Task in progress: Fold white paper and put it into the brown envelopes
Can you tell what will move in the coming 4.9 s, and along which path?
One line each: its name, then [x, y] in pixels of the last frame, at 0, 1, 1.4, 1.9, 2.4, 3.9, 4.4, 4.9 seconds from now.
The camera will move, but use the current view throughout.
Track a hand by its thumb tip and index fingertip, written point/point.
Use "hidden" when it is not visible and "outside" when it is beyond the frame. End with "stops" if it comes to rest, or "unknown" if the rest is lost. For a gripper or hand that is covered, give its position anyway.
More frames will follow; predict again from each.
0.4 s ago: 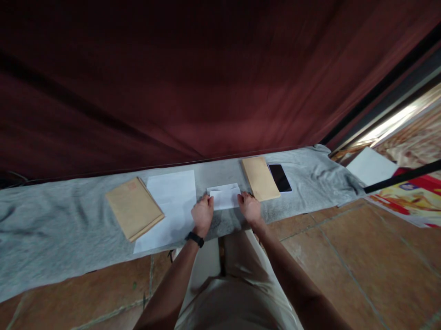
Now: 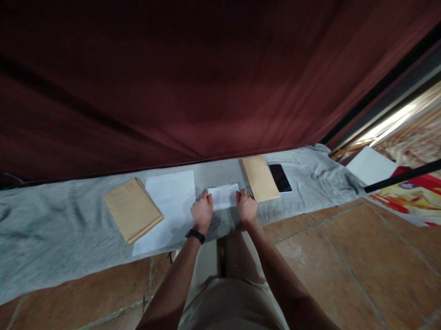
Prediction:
folded white paper: [223, 197] [224, 196] [224, 196] [224, 196] [224, 197] [222, 199] [223, 197] [224, 209]
left hand: [210, 196]/[207, 197] [210, 195]/[206, 195] [210, 195]/[205, 194] [209, 196]/[205, 195] [224, 216]/[223, 202] [222, 218]/[217, 205] [215, 199]/[215, 193] [214, 200]/[211, 196]
right hand: [239, 193]/[242, 196] [223, 211]/[223, 198] [223, 212]/[224, 198] [222, 215]/[222, 201] [227, 203]/[227, 193] [229, 200]/[232, 189] [233, 201]/[236, 190] [235, 202]/[232, 204]

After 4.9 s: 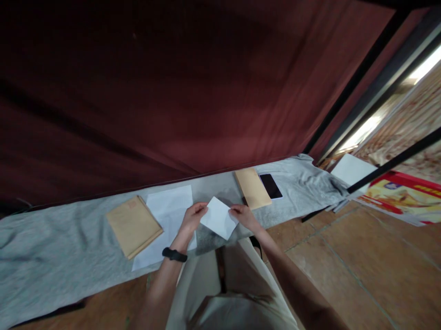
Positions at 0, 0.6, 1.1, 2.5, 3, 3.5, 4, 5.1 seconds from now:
folded white paper: [220, 217] [222, 207] [221, 205] [222, 207] [222, 207] [223, 206] [224, 207] [221, 215]
left hand: [210, 208]/[208, 206] [216, 214]/[214, 211] [212, 212]/[211, 205] [228, 231]/[226, 218] [227, 225]/[224, 212] [227, 210]/[225, 199] [217, 230]/[216, 217] unknown
right hand: [230, 211]/[228, 213] [233, 206]/[231, 207] [233, 204]/[231, 203] [233, 206]/[232, 204] [235, 211]/[233, 204] [235, 212]/[230, 207] [238, 211]/[233, 207] [229, 224]/[226, 212]

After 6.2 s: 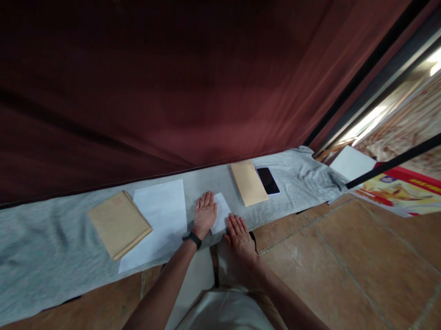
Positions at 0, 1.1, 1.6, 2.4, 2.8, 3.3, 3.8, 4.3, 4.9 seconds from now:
folded white paper: [217, 212] [224, 199] [223, 204] stops
left hand: [215, 205]/[214, 195] [206, 198]/[208, 201] [217, 211]/[213, 206] [232, 204]/[230, 195] [227, 207]/[226, 198] [215, 218]/[217, 204] [232, 205]/[230, 198] [219, 199]/[221, 191] [218, 193]/[220, 192]
right hand: [226, 236]/[226, 220] [235, 212]/[229, 217] [235, 216]/[232, 217] [224, 220]/[223, 205] [223, 219]/[223, 205] [221, 218]/[222, 204] [225, 222]/[224, 208] [222, 224]/[222, 209] [228, 220]/[230, 205]

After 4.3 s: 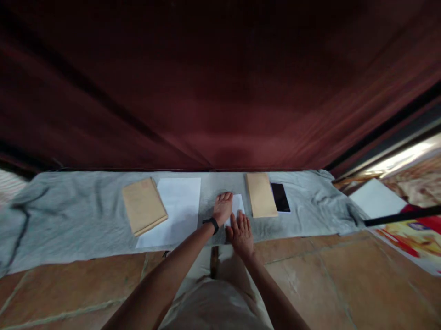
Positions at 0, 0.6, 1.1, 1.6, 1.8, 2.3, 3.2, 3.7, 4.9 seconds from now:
left hand: [231, 204]/[235, 197] [231, 198]/[234, 198] [224, 187]/[228, 190] [225, 207]/[226, 198] [222, 205]/[223, 201] [224, 203]/[227, 199] [250, 212]/[251, 208] unknown
right hand: [230, 228]/[233, 215] [237, 226]/[241, 212] [246, 223]/[241, 211] [237, 235]/[230, 226] [238, 234]/[231, 225] [247, 218]/[243, 208] [268, 225]/[266, 213] [279, 219]/[275, 211] [233, 229]/[233, 216]

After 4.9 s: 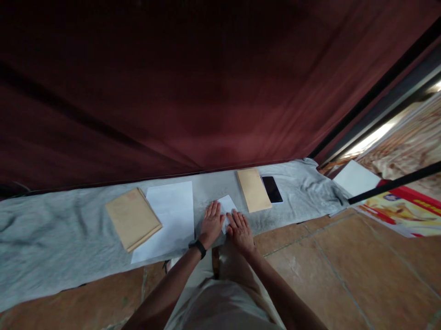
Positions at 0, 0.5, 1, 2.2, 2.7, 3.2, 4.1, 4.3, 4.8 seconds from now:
folded white paper: [226, 213] [227, 212] [226, 213] [230, 206] stops
left hand: [223, 217]/[221, 205] [217, 207]/[219, 202] unknown
right hand: [229, 228]/[227, 215] [228, 228]/[227, 216] [227, 236]/[227, 218] [234, 216]/[237, 219] [238, 223]/[236, 226] [220, 208]/[216, 201] [225, 198]/[222, 191] [222, 206]/[218, 199] [221, 204]/[219, 195]

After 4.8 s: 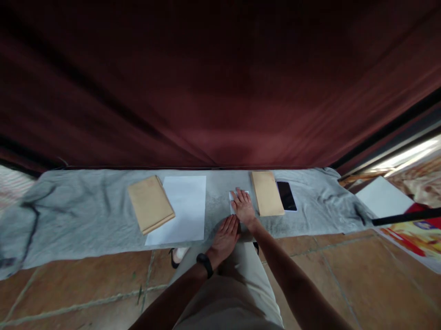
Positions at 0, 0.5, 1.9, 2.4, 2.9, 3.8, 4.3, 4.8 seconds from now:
brown envelope: [150, 203] [150, 203] [153, 202] [142, 205] [162, 209] [205, 217] [220, 236] [224, 242]
left hand: [239, 235]/[239, 221] [241, 242]/[239, 225] [149, 214]/[143, 218] [142, 216]/[135, 220] unknown
right hand: [233, 203]/[232, 193] [236, 214]/[233, 203] [237, 217]/[235, 206] [237, 217]/[235, 206] [238, 217]/[235, 206] [227, 229]/[224, 227] [242, 243]/[238, 242] [246, 251]/[241, 250]

